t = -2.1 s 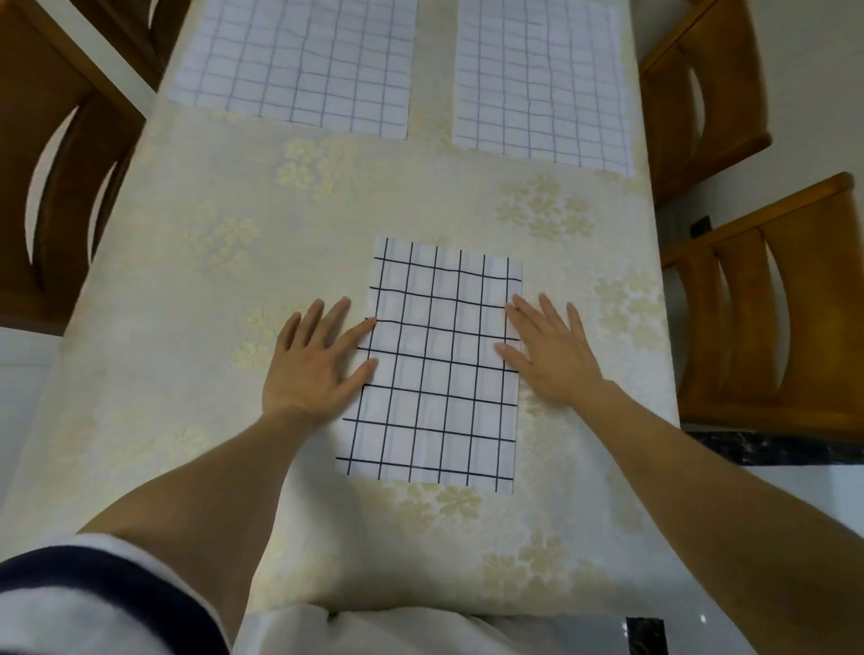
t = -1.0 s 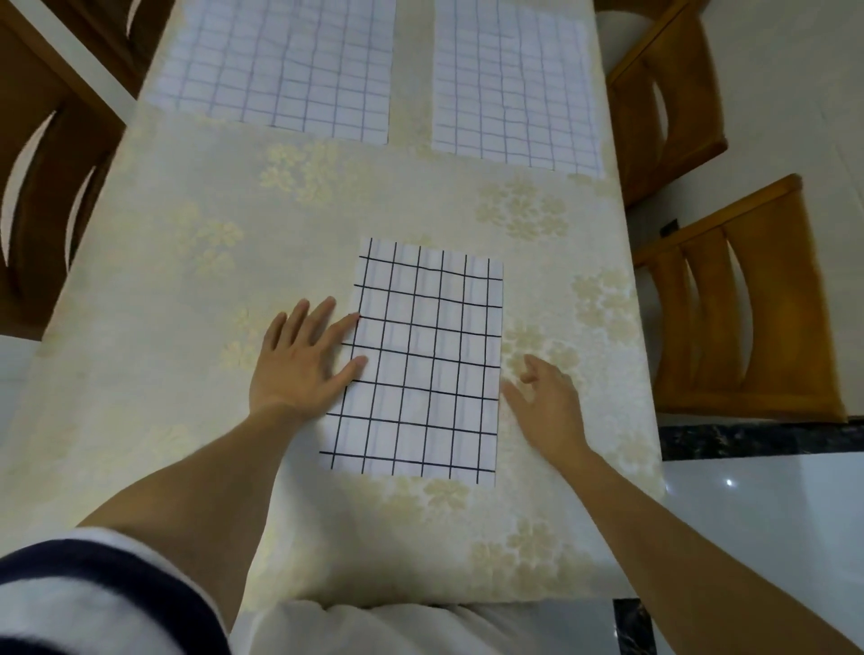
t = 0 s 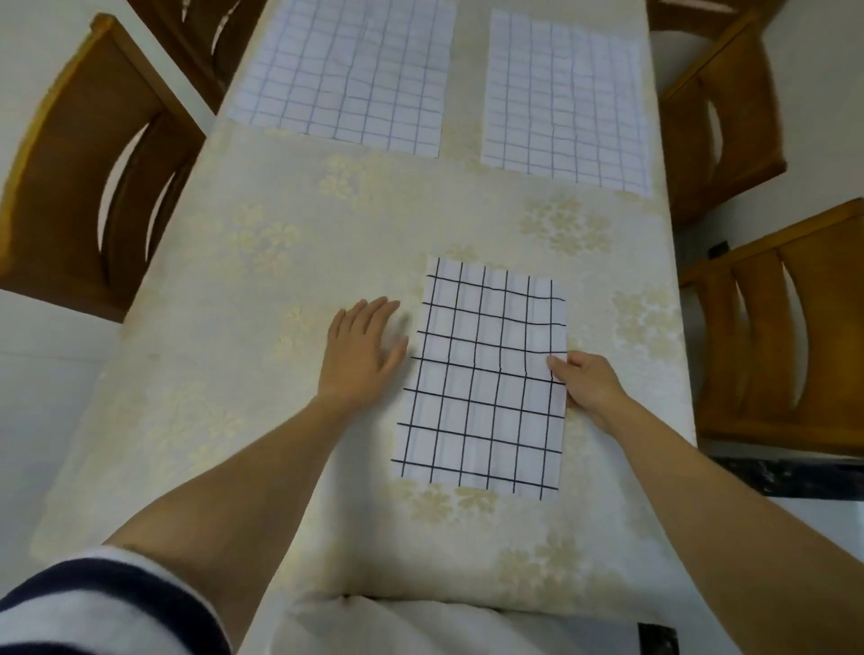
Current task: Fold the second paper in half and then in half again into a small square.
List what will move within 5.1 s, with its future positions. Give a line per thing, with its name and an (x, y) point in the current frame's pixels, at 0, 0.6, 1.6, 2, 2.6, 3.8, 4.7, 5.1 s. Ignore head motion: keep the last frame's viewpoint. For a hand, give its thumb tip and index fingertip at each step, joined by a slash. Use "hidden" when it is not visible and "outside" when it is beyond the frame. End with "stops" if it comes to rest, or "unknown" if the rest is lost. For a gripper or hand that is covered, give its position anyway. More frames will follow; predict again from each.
white paper with black grid: (485, 374) (493, 400) (472, 416) (477, 410) (479, 411) (479, 411) (478, 409) (466, 412)
left hand: (402, 337)/(397, 307) (555, 368)/(565, 359) (426, 322)/(404, 330) (416, 318)/(401, 311) (441, 358)/(437, 316) (492, 423)/(481, 336) (476, 445)/(474, 335) (477, 445)/(474, 333)
right hand: (549, 357)/(549, 370) (563, 438)/(566, 440) (540, 350)/(540, 341) (568, 341)/(580, 328) (530, 382)/(550, 343) (581, 382)/(585, 398) (581, 400)/(571, 402) (531, 385)/(543, 349)

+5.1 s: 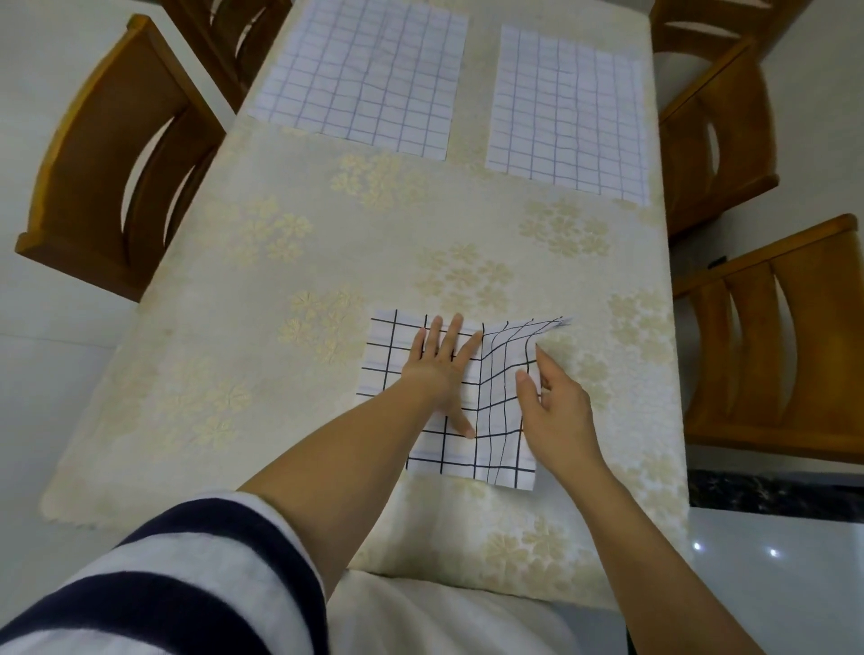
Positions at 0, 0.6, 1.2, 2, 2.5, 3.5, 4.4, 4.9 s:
white paper with black grid: (462, 398) (423, 395) (411, 396) (413, 396) (413, 396) (413, 396) (441, 416) (470, 399)
left hand: (471, 433)/(472, 326) (391, 338)/(381, 299) (350, 335)/(355, 303) (368, 353)/(372, 312) (369, 353)/(372, 313) (370, 352)/(374, 312) (464, 350)/(460, 348) (438, 333)/(420, 327)
right hand: (523, 370)/(536, 338) (467, 360)/(473, 319) (352, 388)/(385, 342) (395, 370)/(414, 325) (397, 361)/(405, 320) (457, 458)/(464, 392) (492, 387)/(491, 391) (536, 351)/(532, 342)

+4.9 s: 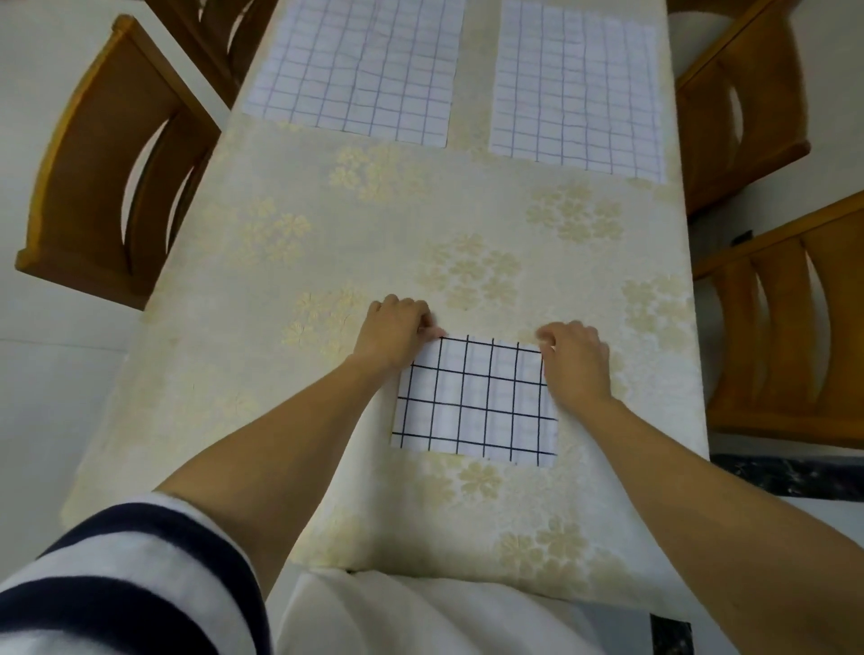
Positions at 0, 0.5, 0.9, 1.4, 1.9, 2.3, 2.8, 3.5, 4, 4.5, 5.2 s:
white paper with black grid: (477, 400) (478, 397) (478, 397) (478, 397) (478, 397) (478, 397) (486, 402) (470, 400) (429, 399) (429, 394) (431, 388)
left hand: (443, 331)/(426, 324) (464, 377)/(464, 336) (435, 359)/(431, 315) (405, 373)/(400, 329) (467, 378)/(469, 337) (480, 419)/(481, 343) (473, 437)/(470, 333) (477, 440)/(471, 330) (432, 365)/(424, 322) (408, 361)/(403, 333) (417, 364)/(406, 329)
right hand: (546, 345)/(542, 335) (488, 394)/(503, 353) (507, 371)/(521, 335) (523, 389)/(546, 351) (508, 381)/(529, 341) (517, 359)/(538, 356) (545, 384)/(544, 391) (510, 373)/(509, 352) (461, 368)/(483, 326) (443, 385)/(442, 352) (446, 330)/(452, 333)

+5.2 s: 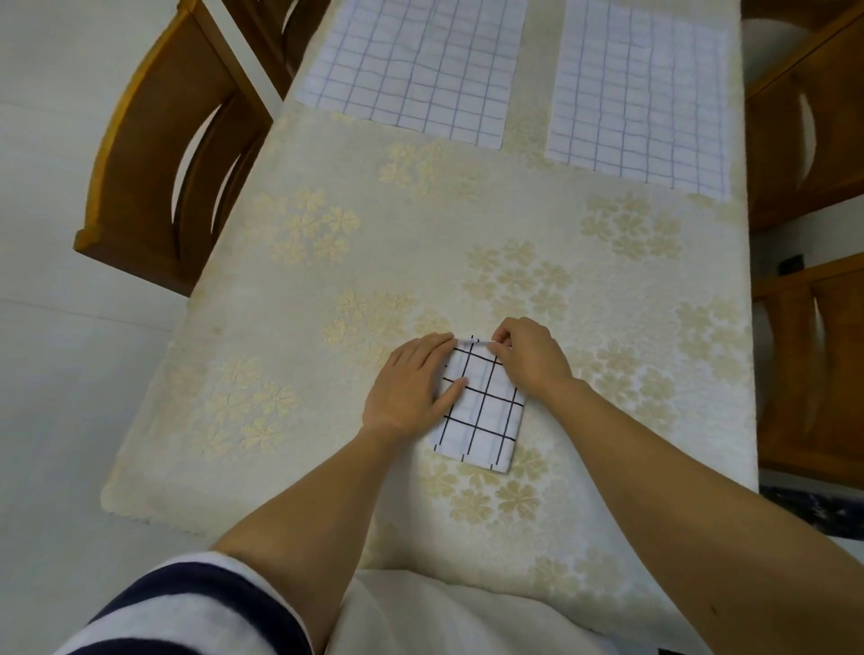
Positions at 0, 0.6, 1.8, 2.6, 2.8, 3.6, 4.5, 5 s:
white paper with black grid: (481, 404) (483, 408) (500, 420) (521, 439) (529, 444) (526, 430) stops
left hand: (462, 375)/(451, 337) (478, 397)/(464, 351) (491, 433)/(499, 347) (511, 385)/(498, 344) (512, 370)/(512, 367) (508, 397)/(514, 359) (499, 414)/(507, 374) (477, 399)/(480, 354)
right hand: (491, 341)/(497, 345) (513, 398)/(517, 371) (497, 441)/(523, 359) (526, 405)/(535, 406) (528, 395)/(534, 405) (510, 408)/(523, 364) (510, 420)/(531, 378) (535, 417)/(557, 376)

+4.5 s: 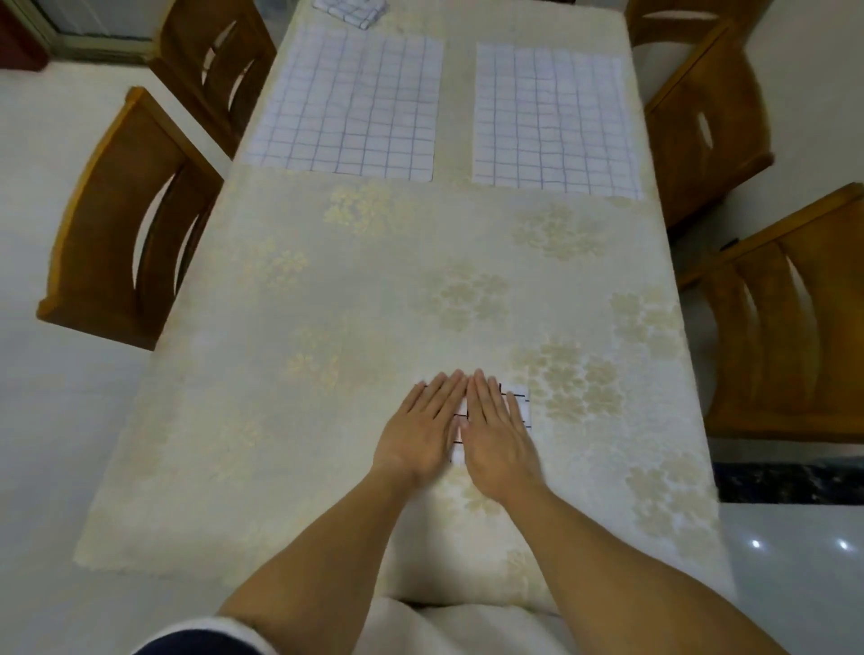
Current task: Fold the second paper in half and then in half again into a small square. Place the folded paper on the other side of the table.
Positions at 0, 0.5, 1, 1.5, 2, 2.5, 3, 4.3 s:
white paper with black grid: (470, 425) (470, 425) (470, 425) (471, 434) (473, 433) outside outside outside
left hand: (454, 416)/(458, 379) (428, 404)/(427, 362) (423, 416)/(420, 374) (438, 400)/(428, 377) (434, 368)/(440, 365) (435, 496)/(453, 524) outside outside
right hand: (466, 421)/(479, 378) (485, 413)/(501, 373) (503, 422)/(526, 382) (489, 403)/(498, 395) (518, 392)/(523, 384) (584, 528)/(585, 564) outside outside

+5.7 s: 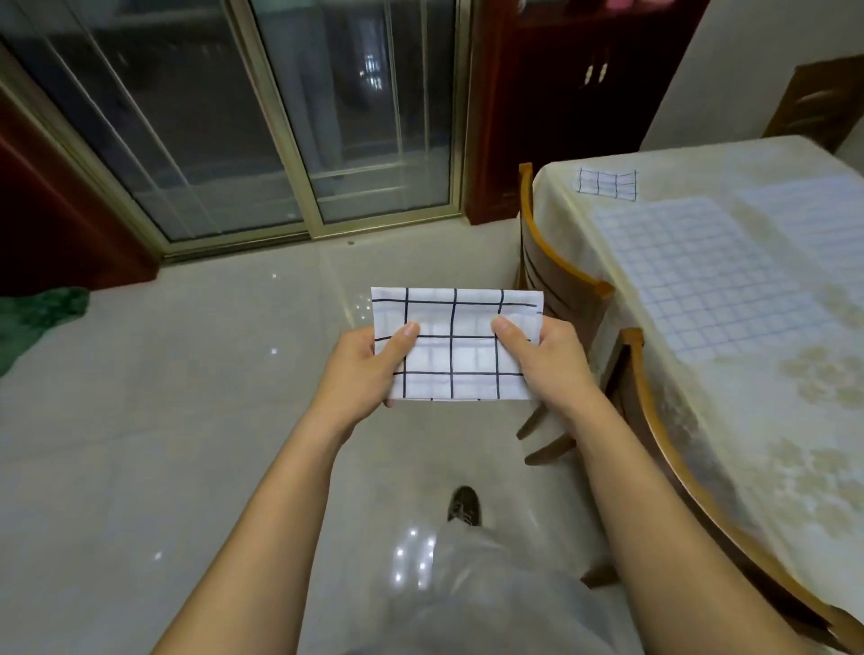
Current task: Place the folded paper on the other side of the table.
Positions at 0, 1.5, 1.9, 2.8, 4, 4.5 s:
white paper with black grid: (455, 343) (479, 61) (510, 18) (604, 27) (673, 168) (680, 169)
left hand: (411, 327)/(410, 368) (459, 41)/(448, 63) outside/(484, 27) (602, 17)/(584, 22) (676, 153)/(670, 156) (684, 157)/(686, 155)
right hand: (496, 320)/(493, 330) (507, 56)/(498, 66) (537, 14)/(527, 30) (624, 24)/(612, 43) (674, 184)/(676, 189) (669, 182)/(677, 189)

